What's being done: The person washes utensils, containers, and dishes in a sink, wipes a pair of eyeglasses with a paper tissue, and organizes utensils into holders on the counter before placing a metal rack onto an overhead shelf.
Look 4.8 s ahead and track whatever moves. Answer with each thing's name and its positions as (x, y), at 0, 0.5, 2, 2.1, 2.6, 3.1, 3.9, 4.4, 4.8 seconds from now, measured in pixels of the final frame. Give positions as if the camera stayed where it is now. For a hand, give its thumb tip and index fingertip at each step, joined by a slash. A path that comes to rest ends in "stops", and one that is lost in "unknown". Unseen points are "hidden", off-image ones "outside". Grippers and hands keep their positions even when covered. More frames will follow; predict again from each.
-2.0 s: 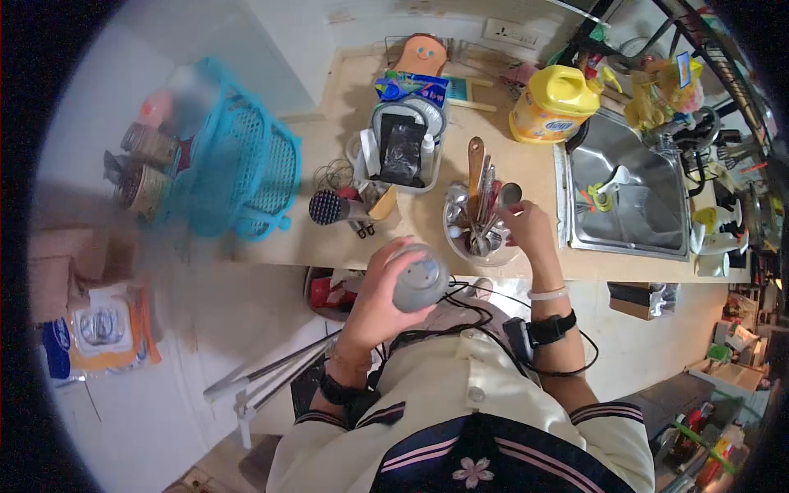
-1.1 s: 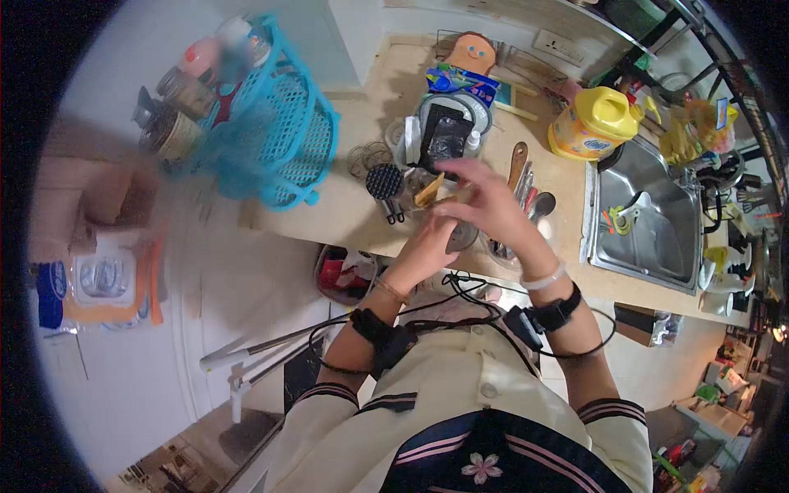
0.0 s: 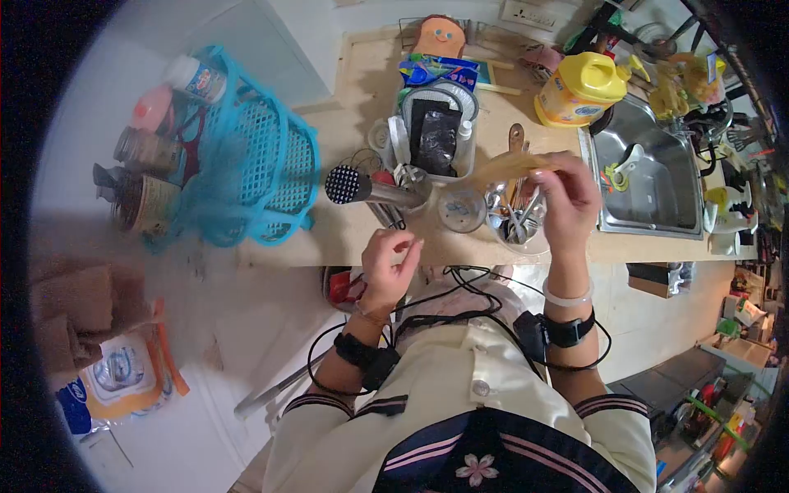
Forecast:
light bamboo spatula: (505, 169) (450, 180) (390, 188) (382, 186) (367, 177) stops
brown wooden rice paddle: (517, 143) (517, 143) (521, 180) (528, 177) (491, 143) (371, 206) (390, 215) (389, 209) (360, 203)
white plastic rice paddle: hidden hidden (512, 150) (512, 150) (512, 150) (512, 150) (512, 145) (529, 163) (546, 174)
left hand: (420, 242)/(411, 235) (416, 218)/(400, 197) (412, 203)/(374, 157) (407, 203)/(371, 151) (441, 256)/(395, 190) (395, 212)/(393, 202) (396, 206)/(393, 190) (403, 204)/(399, 197) (407, 246)/(388, 222)
right hand: (534, 172)/(537, 164) (466, 169)/(459, 157) (541, 157)/(546, 145) (556, 165)/(560, 155) (539, 203)/(543, 197) (548, 184)/(543, 177) (500, 152)/(514, 157) (531, 141)/(545, 150) (596, 178)/(595, 182)

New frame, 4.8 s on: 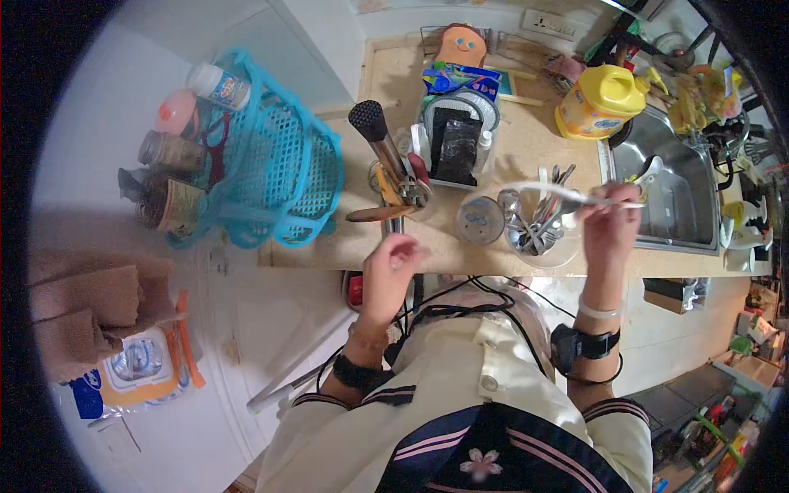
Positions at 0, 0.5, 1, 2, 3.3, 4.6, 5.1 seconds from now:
light bamboo spatula: (387, 187) (387, 187) (387, 187) (364, 174) hidden hidden hidden
brown wooden rice paddle: (381, 213) (381, 213) (381, 213) (340, 200) (351, 9) stops
white plastic rice paddle: (561, 194) (465, 258) (441, 208) (395, 210) (378, 20) stops
clear holder with meat tenderizer and utensils: (413, 196) (413, 196) (408, 205) (390, 190) (381, 47) stops
metal rack with gray top: (429, 35) (429, 35) (429, 35) (429, 35) (429, 35) (543, 91) (583, 142)
left hand: (426, 256)/(408, 232) (451, 268)/(440, 253) (428, 218)/(394, 190) (418, 195)/(402, 166) (398, 46)/(380, 45) (443, 83)/(456, 69) (514, 146)/(532, 121)
right hand: (611, 196)/(610, 200) (478, 255)/(470, 240) (466, 202)/(451, 191) (521, 212)/(527, 176) (594, 247)/(595, 236) (621, 89)/(647, 65) (615, 104)/(579, 67)

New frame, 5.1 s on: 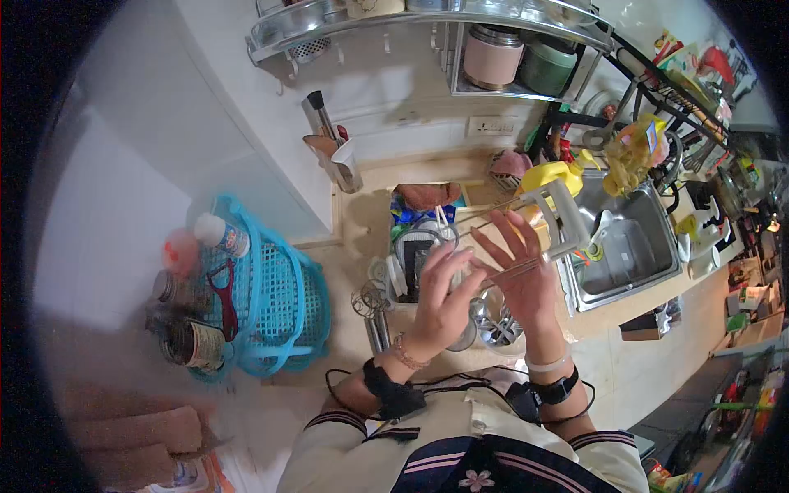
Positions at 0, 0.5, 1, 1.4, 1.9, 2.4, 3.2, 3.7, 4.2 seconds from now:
metal rack with gray top: (533, 234) (554, 241) (610, 247) (577, 194) (573, 190) outside outside outside outside
left hand: (472, 287)/(483, 268) outside outside (571, 259)/(563, 208) (587, 250)/(574, 192) (573, 244)/(567, 218) (532, 269)/(526, 252) (517, 279)/(510, 263) (507, 284)/(499, 269)
right hand: (542, 245)/(514, 213) (579, 245)/(566, 236) (658, 251)/(631, 234) (647, 201)/(618, 188) (664, 189)/(650, 169) unknown

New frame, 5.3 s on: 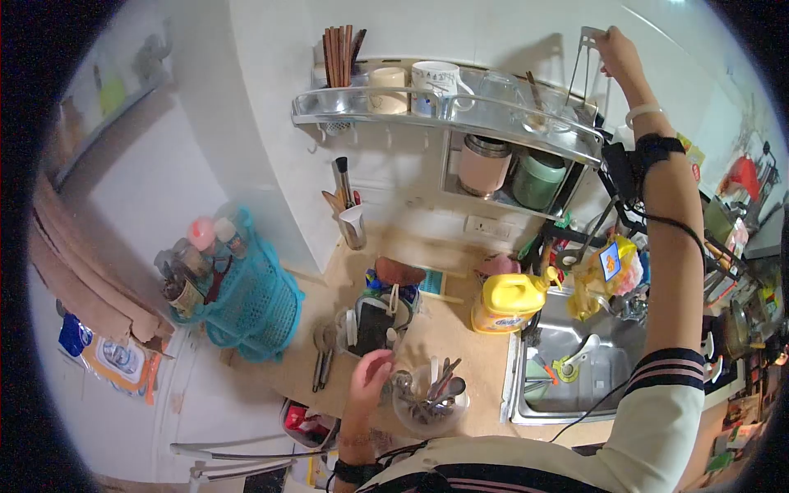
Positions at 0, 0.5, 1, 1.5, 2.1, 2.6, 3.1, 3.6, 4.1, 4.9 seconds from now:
metal rack with gray top: (590, 71) (589, 77) (586, 78) (578, 82) hidden hidden hidden hidden hidden hidden
large steel spoon: (403, 381) (403, 381) (403, 381) (403, 381) (403, 381) (403, 381) (405, 378) (444, 373) (435, 384) (368, 362)
left hand: (389, 366)/(388, 353) (389, 370)/(389, 358) (392, 377)/(392, 365) (391, 374)/(390, 362) (390, 369)/(391, 361) (383, 367)/(383, 357) (381, 405)/(370, 367) (380, 385)/(388, 369) (413, 392)/(425, 376) (364, 361)/(368, 354)
right hand: (595, 32)/(604, 36) (602, 47)/(599, 49) (600, 50)/(601, 54) (601, 52)/(606, 40) (541, 337)/(539, 322) (459, 388)/(474, 375) (409, 395)/(417, 391) (438, 387)/(437, 387) (431, 396)/(436, 389) (401, 389)/(404, 376)

